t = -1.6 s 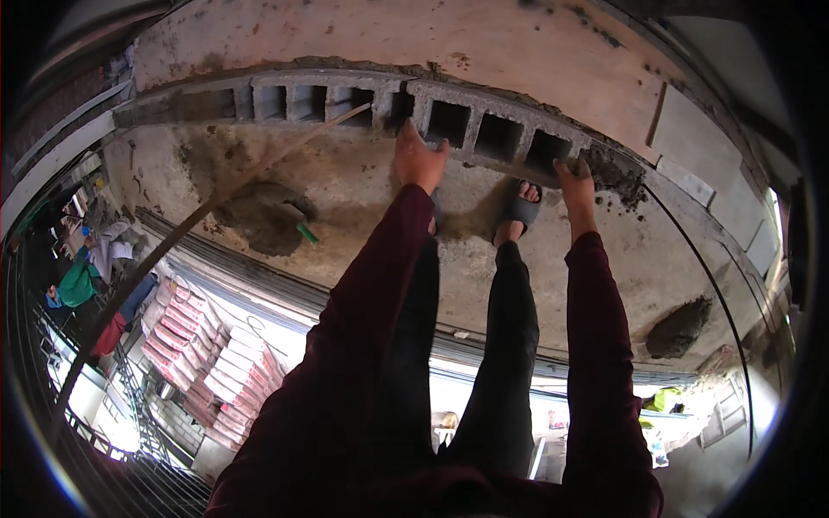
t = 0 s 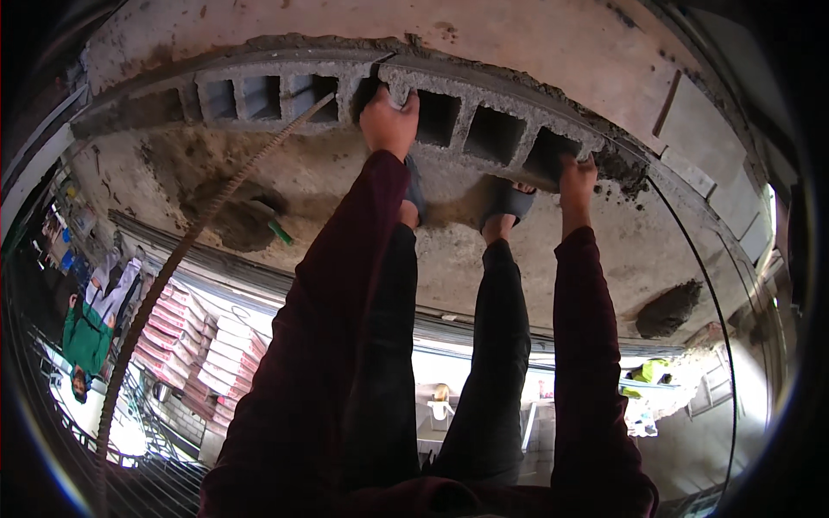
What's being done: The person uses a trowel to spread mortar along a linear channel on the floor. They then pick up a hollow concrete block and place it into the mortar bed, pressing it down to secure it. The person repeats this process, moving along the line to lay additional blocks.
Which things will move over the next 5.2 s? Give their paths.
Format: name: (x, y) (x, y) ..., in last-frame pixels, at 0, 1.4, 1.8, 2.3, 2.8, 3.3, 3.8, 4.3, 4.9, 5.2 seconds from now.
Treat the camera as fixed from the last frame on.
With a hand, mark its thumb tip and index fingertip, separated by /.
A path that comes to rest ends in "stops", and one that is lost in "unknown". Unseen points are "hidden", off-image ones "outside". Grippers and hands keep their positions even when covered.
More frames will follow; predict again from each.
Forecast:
hollow concrete block: (494, 135) (498, 114) (502, 113) (489, 117) (483, 118) (493, 116) (493, 121) (492, 133) stops
left hand: (415, 91)/(395, 98) (417, 81)/(390, 77) (416, 82)/(385, 70) (406, 76)/(371, 61) (397, 69)/(365, 54) (397, 72)/(366, 59) (407, 78)/(376, 64) (431, 111)/(396, 90) (410, 137)/(389, 109) (413, 132)/(390, 108)
right hand: (567, 153)/(573, 171) (572, 133)/(578, 139) (575, 130)/(583, 139) (560, 125)/(575, 126) (580, 135)/(580, 140) (603, 158)/(596, 170) (602, 153)/(594, 164) (486, 115)/(484, 129) (350, 103)/(355, 115) (369, 134)/(376, 132)

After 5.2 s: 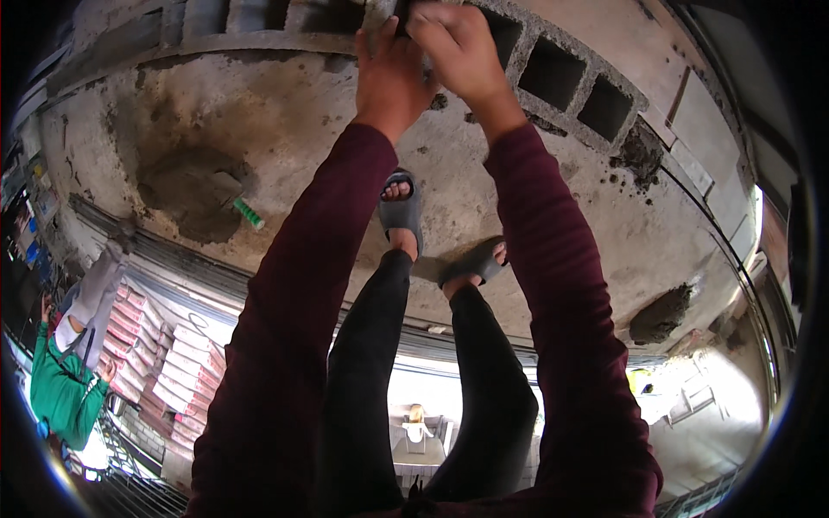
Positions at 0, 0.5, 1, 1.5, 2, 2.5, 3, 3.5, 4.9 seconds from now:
green-handled trowel: (231, 192) (231, 192) (231, 192) (231, 192) (231, 192) (245, 188) (230, 153) (239, 159) (166, 13)
left hand: (447, 71)/(422, 40) (417, 224)/(390, 201) (379, 349)/(383, 342) (356, 360)/(354, 333) (334, 323)/(317, 320) (325, 323)/(313, 324) (323, 322)/(311, 322) (318, 324)/(305, 320) (319, 314)/(306, 308)
right hand: (422, 27)/(424, 36) (509, 309)/(516, 306) (498, 364)/(510, 358) (345, 280)/(375, 284) (274, 204)/(296, 189) (283, 192)/(297, 196) (262, 163)/(271, 166) (269, 173)/(278, 174) (216, 15)/outside

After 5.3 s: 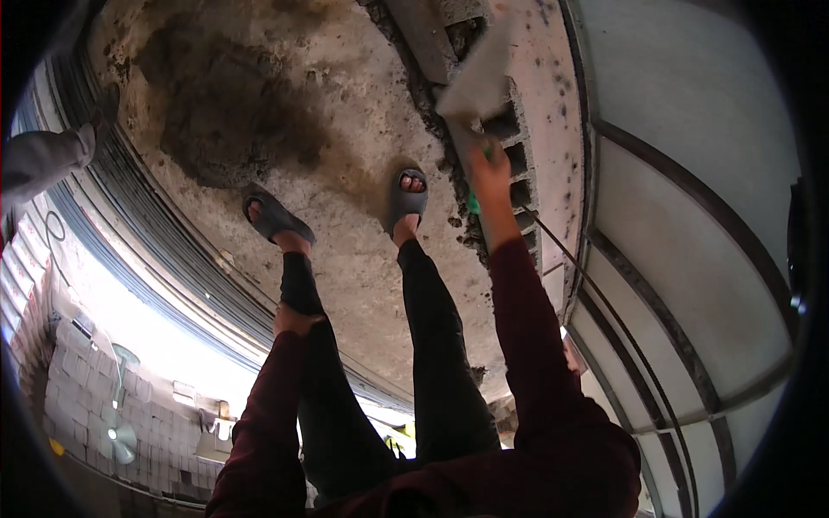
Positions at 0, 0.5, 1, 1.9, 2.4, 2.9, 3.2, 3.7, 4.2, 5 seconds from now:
green-handled trowel: (475, 106) (398, 144) (263, 22) (369, 119) (531, 165) (477, 156) (465, 97) (429, 115) (325, 73) (300, 188)
left hand: (320, 320)/(280, 305) (324, 323)/(283, 312) (324, 321)/(285, 312) (313, 310)/(279, 301) (312, 313)/(275, 299) (323, 344)/(279, 319) (321, 347)/(276, 325) (323, 350)/(278, 337) (320, 352)/(279, 341) (317, 353)/(279, 340)
right hand: (468, 143)/(467, 145) (408, 177)/(409, 178) (276, 56)/(292, 46) (396, 155)/(407, 159) (515, 198)/(527, 198) (420, 152)/(420, 152) (419, 108)/(415, 111) (390, 149)/(387, 155) (332, 112)/(343, 102) (302, 219)/(312, 205)

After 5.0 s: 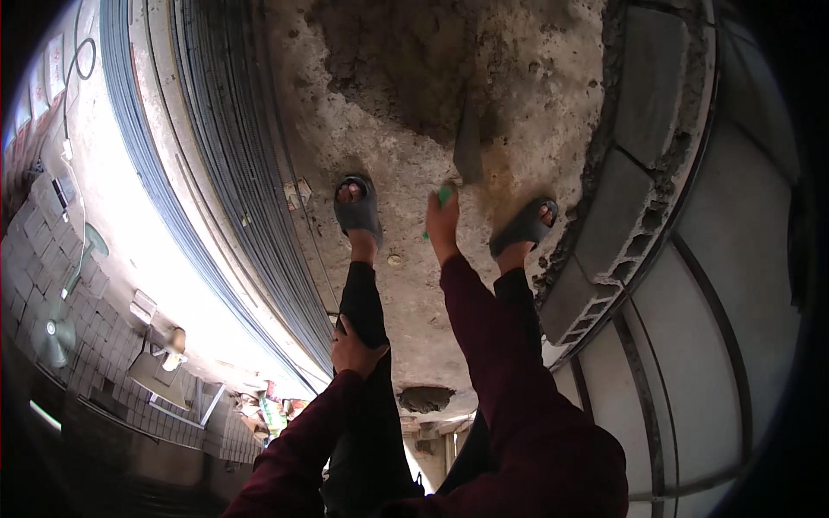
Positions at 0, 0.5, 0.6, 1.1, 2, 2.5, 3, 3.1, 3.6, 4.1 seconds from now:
green-handled trowel: (465, 164) (455, 121) (477, 128) (630, 201) (665, 179) (651, 237) (627, 237) (614, 260) (570, 200) (548, 8)
left hand: (385, 348)/(339, 317) (387, 347)/(339, 319) (386, 346)/(340, 315) (385, 339)/(339, 305) (379, 334)/(336, 297) (377, 334)/(333, 298) (377, 334)/(334, 297) (379, 331)/(338, 292) (390, 333)/(344, 299) (385, 323)/(341, 303)
right hand: (433, 194)/(447, 184) (442, 132)/(443, 144) (461, 141)/(462, 153) (618, 232)/(614, 238) (660, 184)/(647, 185) (643, 236)/(631, 238) (615, 255)/(603, 260) (601, 277)/(593, 283) (554, 234)/(551, 237) (538, 33)/(557, 44)

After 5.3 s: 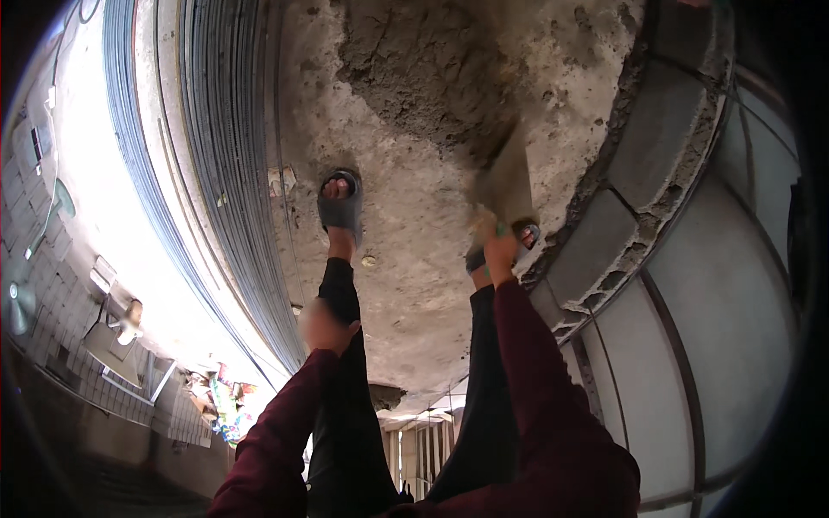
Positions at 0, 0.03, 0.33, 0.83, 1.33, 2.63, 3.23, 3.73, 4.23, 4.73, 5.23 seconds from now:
green-handled trowel: (505, 197) (501, 183) (483, 111) (533, 176) (615, 300) (599, 314) (605, 307) (577, 256) (434, 170) (451, 138) (512, 297)
left hand: (357, 325)/(314, 298) (357, 324)/(315, 296) (357, 324)/(315, 297) (352, 313)/(318, 289) (344, 307)/(312, 278) (357, 367)/(339, 343) (352, 364)/(338, 339) (351, 371)/(327, 345) (339, 349)/(312, 315) (320, 340)/(302, 304) (321, 358)/(311, 331)
right hand: (490, 219)/(498, 215) (486, 204)/(495, 200) (468, 124)/(472, 137) (533, 216)/(534, 216) (596, 319)/(601, 320) (593, 314)/(586, 313) (600, 306)/(594, 306) (546, 275)/(537, 279) (399, 177)/(394, 188) (435, 151)/(437, 168) (488, 327)/(487, 344)

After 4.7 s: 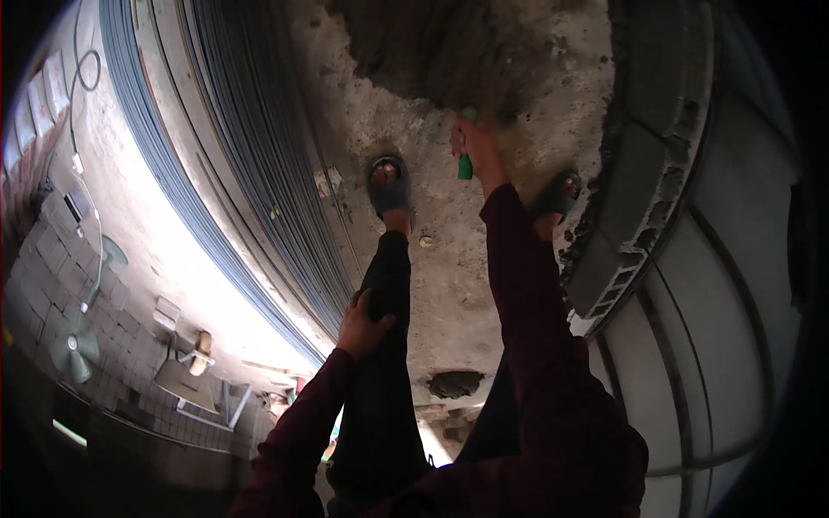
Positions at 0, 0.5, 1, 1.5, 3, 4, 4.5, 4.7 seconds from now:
green-handled trowel: (466, 104) (563, 237) (600, 322) (638, 272) (616, 297) (633, 289) (641, 287) (636, 272)
left hand: (391, 319)/(368, 290) (395, 336)/(381, 313) (410, 363)/(393, 343) (430, 366)/(416, 350) (422, 353)/(409, 333) (425, 355)/(411, 337) (423, 355)/(409, 339) (427, 352)/(415, 335)
right hand: (456, 119)/(462, 133) (547, 272)/(550, 289) (588, 339)/(584, 344) (629, 295)/(632, 291) (597, 306)/(598, 305) (622, 320)/(631, 305) (637, 322)/(642, 305) (630, 305)/(638, 288)

